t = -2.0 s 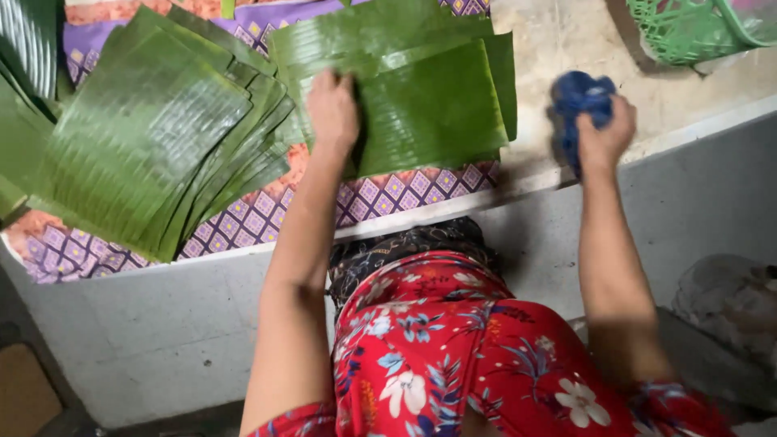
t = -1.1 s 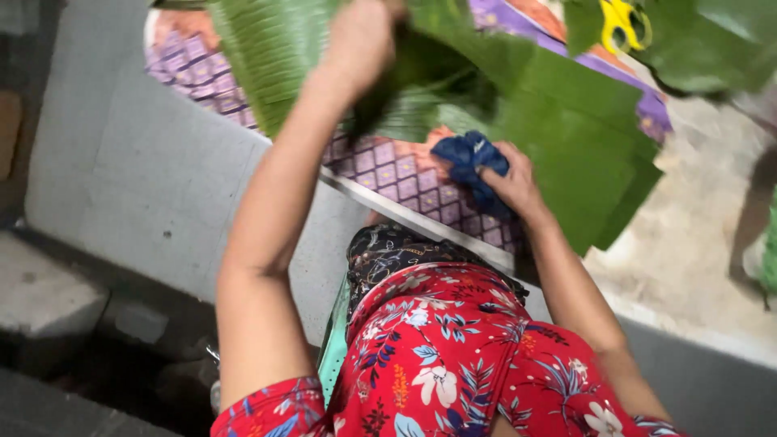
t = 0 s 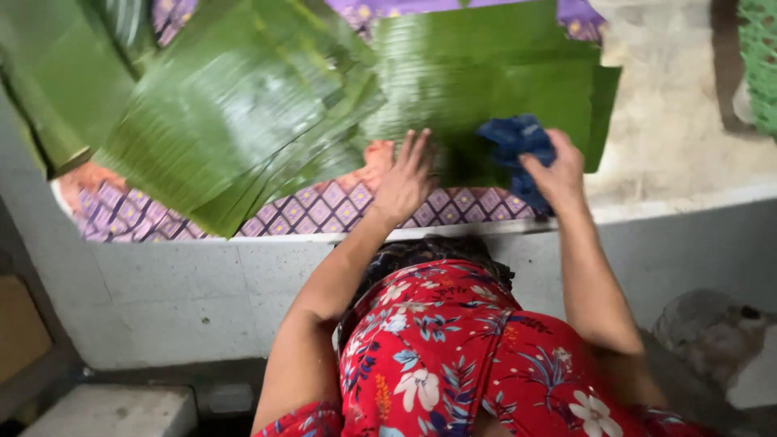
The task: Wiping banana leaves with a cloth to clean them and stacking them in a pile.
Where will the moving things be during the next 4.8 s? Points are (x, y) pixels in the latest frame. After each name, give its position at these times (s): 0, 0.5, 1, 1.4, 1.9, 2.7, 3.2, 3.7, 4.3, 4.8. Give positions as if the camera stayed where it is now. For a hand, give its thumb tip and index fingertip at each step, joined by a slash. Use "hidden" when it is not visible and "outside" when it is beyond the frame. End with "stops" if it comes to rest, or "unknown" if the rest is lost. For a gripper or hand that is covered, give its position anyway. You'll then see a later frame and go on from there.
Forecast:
blue cloth: (520, 152) (572, 54) (464, 142) (540, 110) (611, 138) (659, 170) (556, 84) (471, 69) (494, 49) (466, 152)
cut banana leaf piece: (488, 121) (488, 121) (488, 121) (488, 121) (488, 121) (526, 87) (503, 92) stops
left hand: (436, 179)/(434, 145) (437, 168)/(434, 132) (424, 111)/(432, 96) (438, 106)/(431, 83) (431, 93)/(427, 76) (465, 163)/(465, 160) (446, 182)/(445, 161) (441, 175)/(447, 160) (437, 171)/(448, 155) (438, 173)/(437, 129)
right hand: (520, 156)/(533, 135) (550, 80)/(563, 62) (476, 145)/(475, 138) (517, 137)/(531, 130) (612, 139)/(627, 125) (658, 159)/(681, 152) (530, 110)/(547, 96) (470, 84)/(473, 78) (481, 79)/(486, 65) (484, 172)/(471, 160)

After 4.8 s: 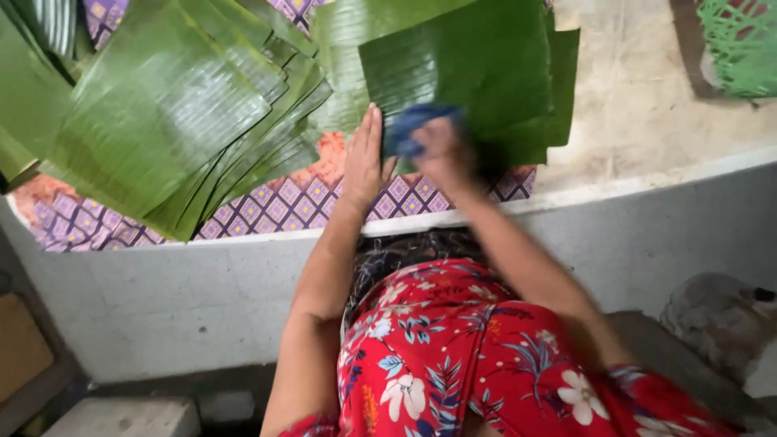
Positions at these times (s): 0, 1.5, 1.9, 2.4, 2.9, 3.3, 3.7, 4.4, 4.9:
blue cloth: (419, 129) (584, 19) (557, 112) (230, 110) (431, 73) (424, 75) (553, 29) (550, 85) (503, 101)
cut banana leaf piece: (459, 75) (459, 75) (362, 35) (177, 104) (154, 126) stops
left hand: (393, 153)/(382, 106) (403, 149)/(403, 127) (221, 60)/(225, 49) (67, 156)/(20, 156) (357, 136)/(351, 111) (380, 141)/(370, 107) (381, 134)/(370, 102) (374, 99)/(375, 66) (369, 97)/(370, 74)
right hand: (439, 149)/(426, 137) (585, 25)/outside (561, 99)/(574, 86) (243, 115)/(234, 88) (429, 68)/(446, 50) (416, 97)/(435, 80) (535, 51)/(546, 27) (543, 105)/(556, 87) (495, 131)/(501, 113)

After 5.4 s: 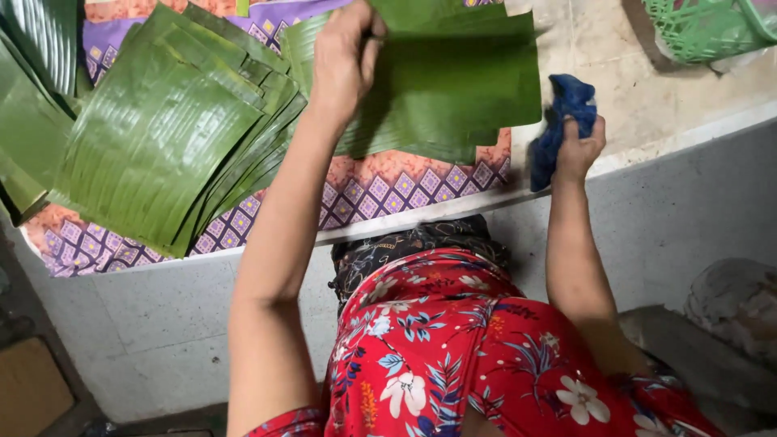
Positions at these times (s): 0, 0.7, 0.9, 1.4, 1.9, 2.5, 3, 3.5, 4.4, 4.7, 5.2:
blue cloth: (563, 124) (438, 87) (362, 97) (504, 27) (517, 71) (458, 106) (411, 118) (393, 117) (519, 91) (507, 137) (410, 147)
narrow cut banana leaf piece: (452, 75) (434, 95) (434, 95) (434, 95) (434, 95) (434, 95) (434, 95) (434, 95) (434, 95) (434, 95) (349, 54)
left hand: (367, 49)/(373, 48) (371, 156)/(363, 126) (375, 160)/(366, 138) (370, 153)/(364, 122) (373, 155)/(366, 126) (412, 122)/(390, 89) (425, 133)/(428, 102) (339, 99)/(317, 60) (395, 142)/(373, 109) (368, 100)/(345, 57) (266, 88)/(271, 85)
right hand: (573, 114)/(581, 108) (434, 97)/(455, 73) (357, 123)/(354, 100) (494, 42)/(510, 18) (509, 97)/(521, 78) (511, 102)/(509, 102) (498, 96)/(501, 104) (502, 66)/(494, 65) (532, 60)/(535, 38) (509, 106)/(510, 89) (391, 123)/(387, 93)

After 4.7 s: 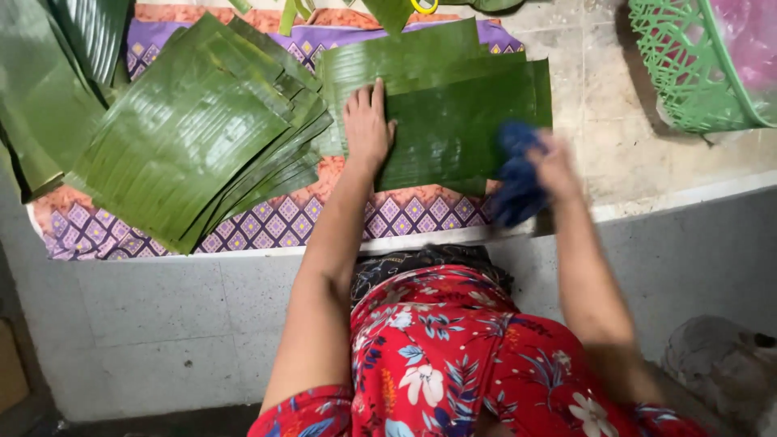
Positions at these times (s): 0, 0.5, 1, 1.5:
blue cloth: (518, 174) (428, 172) (313, 143) (395, 146)
narrow cut banana leaf piece: (456, 126) (398, 83) (197, 125) (173, 129)
left hand: (394, 123)/(379, 82) (316, 103)/(321, 100) (159, 210)/(165, 211) (178, 214)/(184, 199)
right hand: (523, 146)/(525, 131) (413, 148)/(412, 120) (283, 107)/(300, 98) (392, 111)/(392, 98)

